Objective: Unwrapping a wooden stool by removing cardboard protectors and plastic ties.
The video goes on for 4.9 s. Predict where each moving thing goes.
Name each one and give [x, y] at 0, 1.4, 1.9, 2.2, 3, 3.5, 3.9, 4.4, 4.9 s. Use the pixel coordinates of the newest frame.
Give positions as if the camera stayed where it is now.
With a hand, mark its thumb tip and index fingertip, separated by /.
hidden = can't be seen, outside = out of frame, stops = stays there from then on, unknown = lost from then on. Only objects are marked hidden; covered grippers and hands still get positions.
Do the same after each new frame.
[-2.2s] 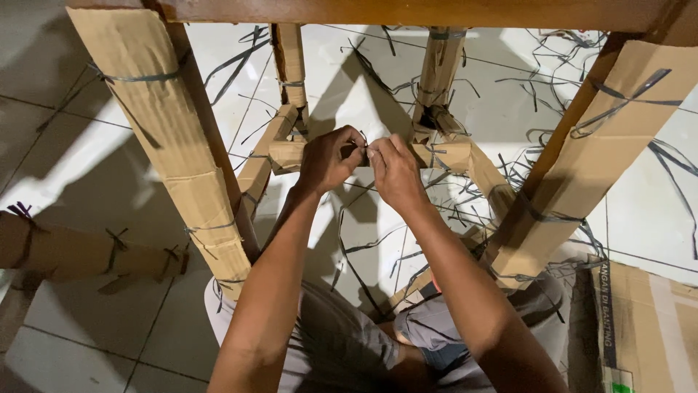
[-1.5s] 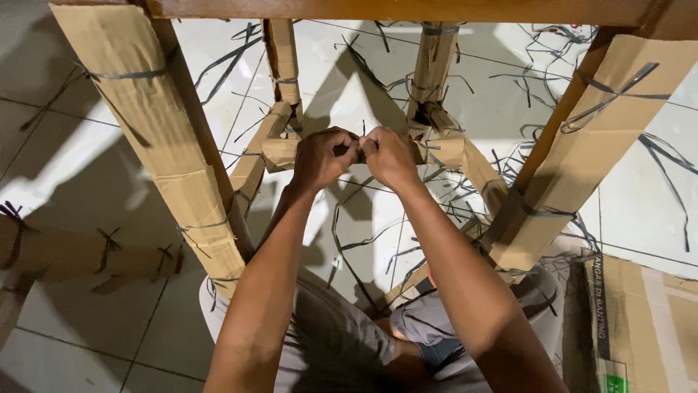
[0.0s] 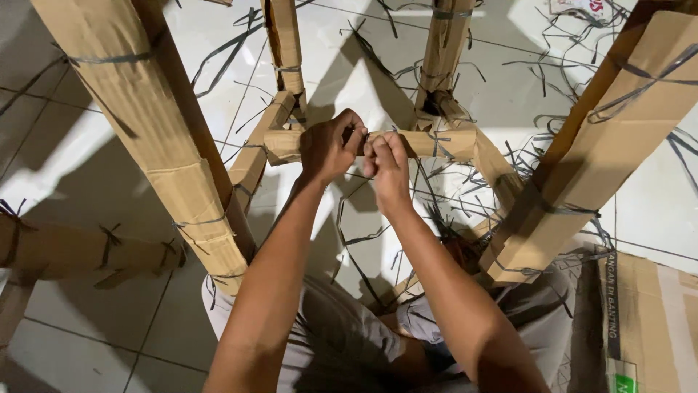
long black plastic strip: [346, 246] [349, 243] [343, 271] [341, 256] stops
right hand: [377, 140]/[375, 147] [380, 242]/[376, 232] [338, 287]/[340, 287] [386, 262]/[390, 263] [427, 185]/[436, 176] [385, 236]/[378, 226] [450, 214]/[449, 210] [447, 214]/[451, 202] [437, 221]/[433, 216]

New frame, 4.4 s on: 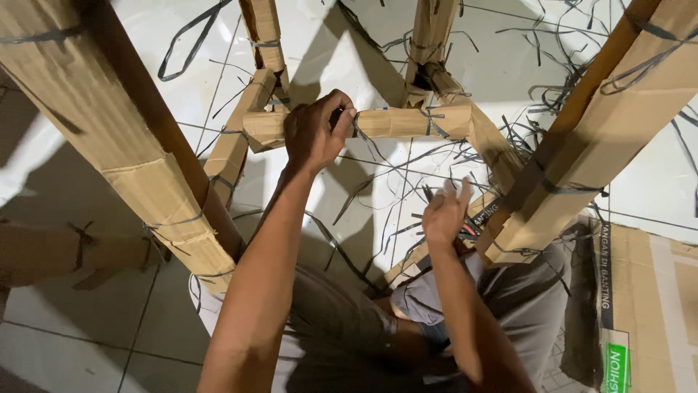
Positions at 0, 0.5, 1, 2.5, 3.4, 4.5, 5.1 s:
small metal scissors: hidden hidden [387, 232] [375, 206] [388, 234] [358, 112] [364, 107]
left hand: [350, 111]/[348, 112] [351, 111]/[347, 113] [349, 112]/[348, 112] [342, 106]/[347, 103] [345, 106]/[350, 105] [336, 114]/[346, 92] [284, 139]/[280, 114]
right hand: [441, 194]/[445, 182] [431, 201]/[426, 196] [372, 223]/[376, 221] [372, 218]/[373, 212] [399, 222]/[380, 221] [362, 140]/[355, 112] [360, 140]/[355, 111]

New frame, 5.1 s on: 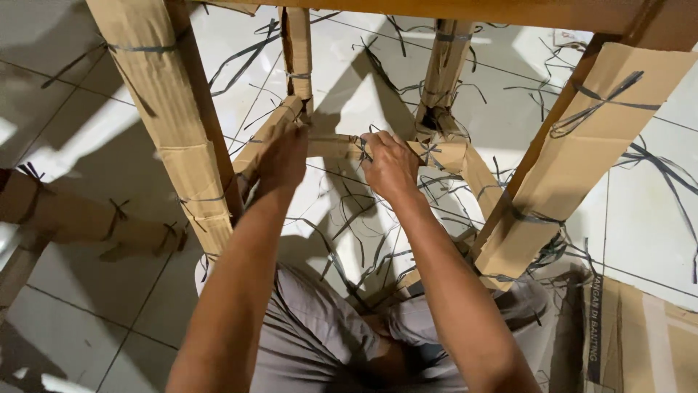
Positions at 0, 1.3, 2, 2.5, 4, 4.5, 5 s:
short dark plastic tie: hidden hidden hidden [326, 183] [316, 175] [318, 166] [321, 158]
left hand: [300, 157]/[300, 135] [304, 154]/[307, 147] [307, 154]/[307, 151] [318, 153]/[309, 141] [319, 129]/[311, 138] [312, 119]/[313, 131] [313, 126]/[309, 148]
right hand: [365, 164]/[363, 139] [368, 175]/[376, 173] [373, 189]/[365, 168] [328, 177]/[323, 181] [314, 182]/[315, 182] [317, 178]/[311, 184] [327, 177]/[333, 181]

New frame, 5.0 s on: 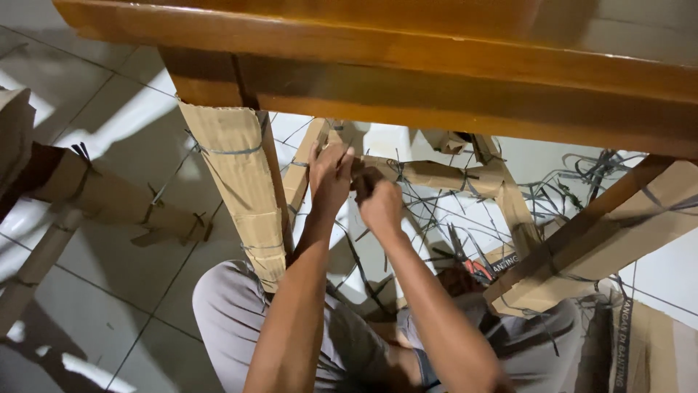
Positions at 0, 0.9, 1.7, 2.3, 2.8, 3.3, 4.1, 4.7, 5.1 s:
short dark plastic tie: [356, 177] [349, 165] [350, 157] [345, 161] [341, 159] [344, 165] [353, 159] [350, 166] [349, 167]
left hand: [351, 148]/[346, 168] [354, 163]/[356, 155] [345, 156]/[346, 154] [329, 156]/[340, 153] [337, 162]/[338, 163] [350, 165]/[332, 143] [347, 136]/[344, 128] [341, 140]/[340, 130] [343, 135]/[346, 132]
right hand: [360, 194]/[364, 196] [365, 176]/[370, 170] [347, 158]/[352, 153] [352, 157]/[357, 155] [345, 157]/[348, 154] [349, 188]/[360, 182] [353, 177]/[355, 169] [363, 206]/[363, 201] [352, 185]/[350, 182]

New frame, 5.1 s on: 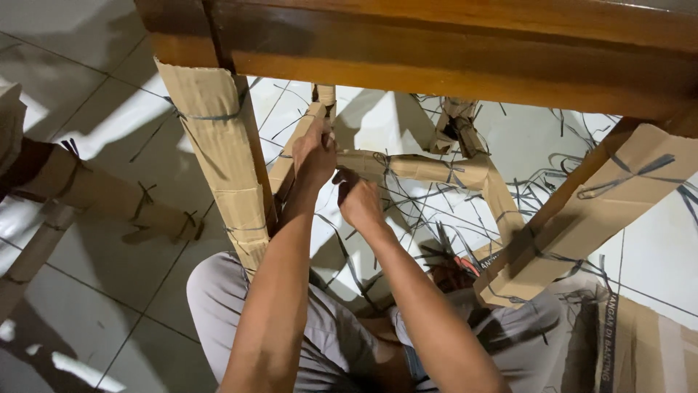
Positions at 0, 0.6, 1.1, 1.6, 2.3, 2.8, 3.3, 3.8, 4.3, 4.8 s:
short dark plastic tie: [336, 166] [338, 168] [339, 160] [340, 158] [341, 155] [337, 155] stops
left hand: [330, 135]/[332, 132] [333, 139]/[331, 134] [334, 140]/[332, 133] [334, 140]/[333, 135] [335, 139]/[328, 129] [334, 151]/[332, 150] [327, 157]/[328, 150] [335, 151]/[326, 150] [329, 156]/[326, 147] [329, 155]/[330, 153]
right hand: [339, 183]/[337, 181] [354, 202]/[352, 200] [351, 193]/[353, 188] [342, 185]/[340, 170] [359, 179]/[361, 174] [367, 181]/[365, 178] [364, 174]/[361, 166] [338, 148]/[342, 142] [341, 170]/[335, 154] [335, 156]/[337, 150]

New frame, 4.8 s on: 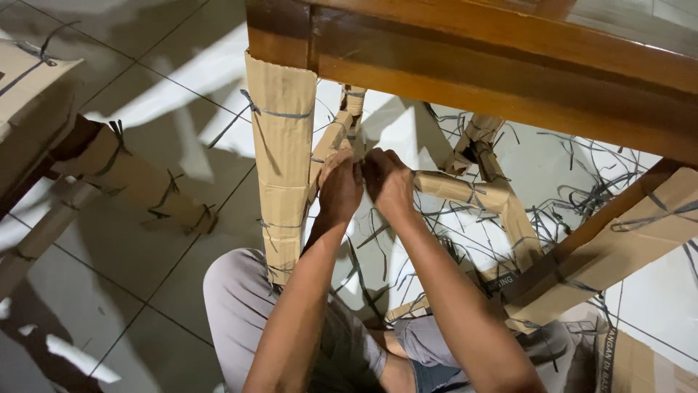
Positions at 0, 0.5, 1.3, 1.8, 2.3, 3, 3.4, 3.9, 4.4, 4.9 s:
left hand: [357, 164]/[358, 162] [358, 165]/[356, 154] [360, 164]/[361, 165] [354, 160]/[355, 158] [360, 161]/[360, 150] [354, 176]/[354, 163] [350, 169]/[356, 157] [362, 191]/[364, 169] [311, 261]/[272, 242] [277, 262]/[249, 253]
right hand: [365, 165]/[368, 159] [362, 172]/[364, 169] [358, 165]/[364, 166] [362, 176]/[364, 166] [369, 185]/[366, 167] [390, 205]/[390, 201] [483, 276]/[484, 273] [529, 284]/[573, 282] [524, 287]/[567, 293] [519, 290]/[547, 290]

